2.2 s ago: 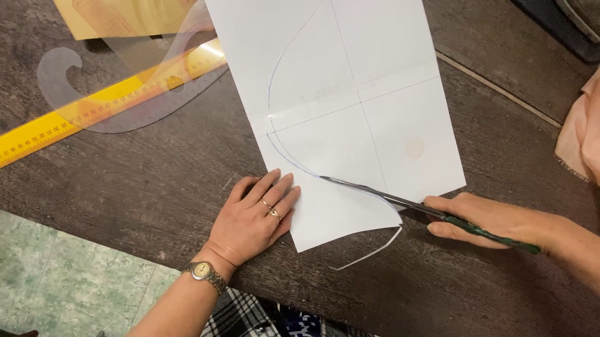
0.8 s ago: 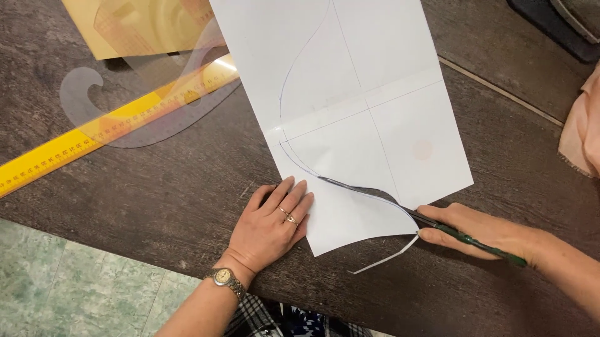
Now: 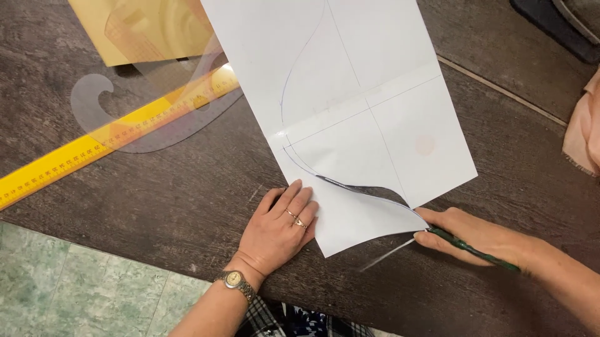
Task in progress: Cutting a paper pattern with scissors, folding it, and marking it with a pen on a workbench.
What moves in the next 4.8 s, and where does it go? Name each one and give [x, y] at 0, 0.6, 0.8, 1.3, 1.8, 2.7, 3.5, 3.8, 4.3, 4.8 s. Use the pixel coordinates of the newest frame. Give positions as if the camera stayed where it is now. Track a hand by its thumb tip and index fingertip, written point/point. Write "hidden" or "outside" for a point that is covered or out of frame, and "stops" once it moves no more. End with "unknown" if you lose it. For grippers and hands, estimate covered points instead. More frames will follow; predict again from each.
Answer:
green-handled scissors: [431, 227] [420, 231] [418, 232] [414, 234] [404, 234] [383, 234] [363, 239] [357, 239] [354, 240] [354, 242]
left hand: [319, 214]/[314, 205] [317, 212]/[311, 205] [316, 214]/[312, 204] [282, 174]/[279, 150] [289, 175]/[283, 153] [289, 175]/[279, 148] stops
right hand: [413, 237]/[419, 246] [402, 237]/[416, 247] [398, 238]/[417, 248] [394, 240]/[402, 243] [388, 243]/[399, 249] [381, 246]/[381, 224] [353, 245]/[369, 262] [349, 247]/[355, 253] [345, 246]/[357, 251] [344, 244]/[353, 226]

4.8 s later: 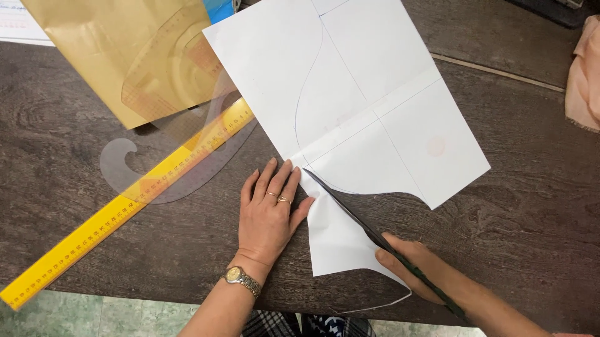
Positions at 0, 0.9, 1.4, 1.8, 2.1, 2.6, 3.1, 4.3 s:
green-handled scissors: [386, 246] [479, 294] [536, 267] [558, 215] [569, 210] [562, 206] [563, 207] [588, 165]
white paper pattern sheet: [360, 125] [357, 120] [374, 113] [377, 104] [380, 103] [402, 104] [397, 99] [400, 131]
left hand: [313, 195]/[298, 171] [313, 198]/[309, 173] [369, 245]/[382, 217] [374, 252]/[392, 230] [347, 264]/[364, 253] [391, 276]/[389, 236] [360, 183]/[363, 137] [312, 172]/[290, 151]
right hand: [378, 250]/[380, 230] [461, 298]/[474, 308] [515, 273]/[525, 280] [538, 229]/[558, 223] [549, 228]/[574, 220] [548, 228]/[571, 213] [548, 229]/[574, 216] [532, 175]/[535, 162]

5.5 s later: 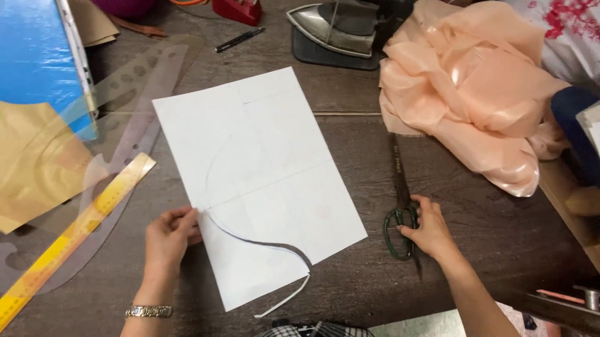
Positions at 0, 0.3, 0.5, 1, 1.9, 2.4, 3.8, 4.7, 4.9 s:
green-handled scissors: [402, 200] [401, 193] [390, 200] [268, 226] [279, 195] [414, 185] stops
white paper pattern sheet: [262, 183] [264, 184] [263, 192] [250, 193] [256, 189] [261, 184] [273, 196] [298, 178] [304, 188]
curved white paper offcut: hidden hidden hidden hidden [249, 271] [148, 275] [101, 269] stops
left hand: [198, 213]/[191, 212] [211, 225]/[202, 222] [203, 228]/[203, 226] [190, 225]/[191, 237] [191, 229]/[195, 232] [103, 219]/[76, 207] [216, 224]/[206, 194] [219, 247]/[208, 213] [225, 242]/[218, 221]
right hand: [400, 230]/[414, 200] [398, 222]/[414, 201] [381, 208]/[388, 208] [289, 224]/[301, 243] [295, 206]/[296, 203] [408, 205]/[424, 194] [332, 199]/[325, 183] [387, 193]/[384, 171] [391, 188]/[389, 165]

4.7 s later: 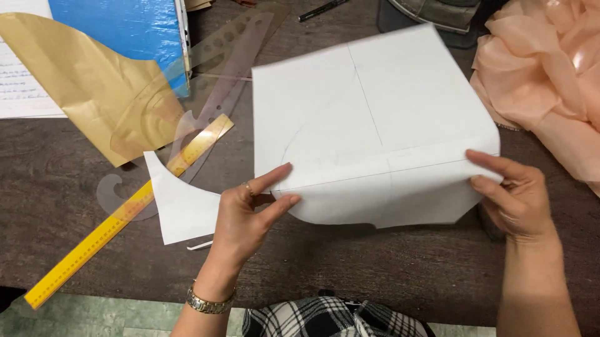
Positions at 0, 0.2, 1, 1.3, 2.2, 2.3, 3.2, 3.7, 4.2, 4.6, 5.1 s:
white paper pattern sheet: [377, 150] [382, 161] [378, 167] [335, 81] [326, 137] [328, 133] [336, 130] [336, 132] [334, 130] [334, 129] [338, 132]
left hand: [296, 201]/[288, 169] [302, 198]/[296, 178] [328, 196]/[336, 186] [301, 131]/[291, 116] [282, 183]/[263, 176] [268, 173]/[241, 166] [331, 192]/[346, 176] [341, 194]/[353, 178] [346, 197]/[357, 181] [370, 205]/[384, 188] [368, 208]/[382, 192]
right hand: [472, 181]/[472, 157] [478, 177]/[480, 152] [455, 179]/[477, 130] [580, 135]/[598, 114] [381, 190]/[388, 189] [382, 187]/[389, 187] [386, 183]/[394, 184] [386, 183]/[395, 183] [384, 184]/[395, 185] [384, 184]/[395, 184] [390, 206]/[380, 191]

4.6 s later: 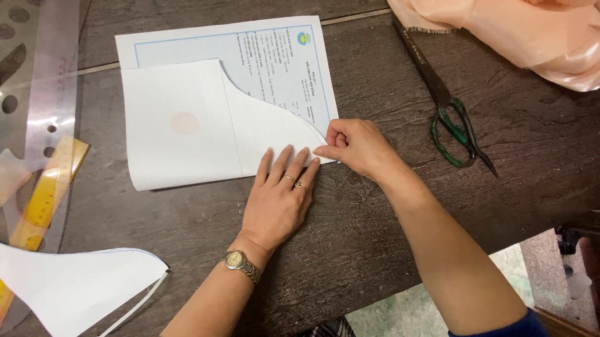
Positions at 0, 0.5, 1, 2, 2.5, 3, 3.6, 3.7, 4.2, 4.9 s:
white paper pattern sheet: [226, 107] [232, 110] [239, 108] [238, 105] [239, 105] [239, 104] [235, 110] stops
left hand: [310, 187]/[318, 160] [309, 192]/[317, 166] [156, 179]/[134, 182] [167, 181]/[139, 190] [168, 184]/[139, 191] [167, 184]/[131, 177] [191, 223]/[181, 192] [223, 228]/[208, 184] [252, 224]/[237, 176] [254, 227]/[245, 174]
right hand: [319, 154]/[331, 149] [332, 182]/[313, 168] [323, 179]/[307, 168] [315, 182]/[299, 171] [315, 181]/[300, 170] [318, 181]/[301, 170] [320, 183]/[301, 172] [320, 183]/[302, 172] [323, 182]/[306, 171] [294, 191]/[279, 178]

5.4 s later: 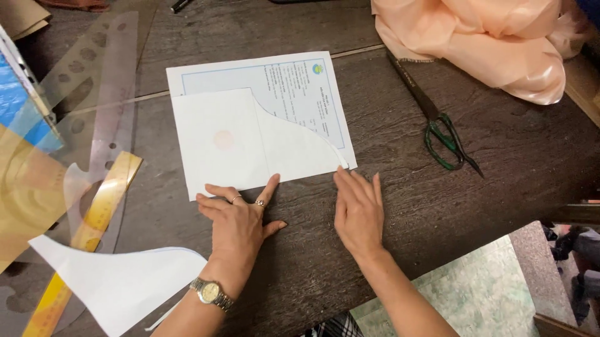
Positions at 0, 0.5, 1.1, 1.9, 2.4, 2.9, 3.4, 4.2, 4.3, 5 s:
left hand: [281, 227]/[276, 177] [280, 228]/[275, 178] [269, 242]/[225, 188] [173, 182]/[177, 188] [173, 178]/[177, 181] [170, 168]/[175, 163] [247, 131]/[216, 94] [220, 125]/[180, 97] [205, 122]/[173, 98] [188, 119]/[178, 111]
right hand: [339, 193]/[333, 175] [315, 191]/[318, 172] [262, 171]/[268, 135] [262, 169]/[270, 134] [269, 173]/[277, 134] [266, 171]/[272, 136] [259, 168]/[268, 131] [275, 180]/[285, 144] [278, 183]/[288, 146] [272, 180]/[282, 143]

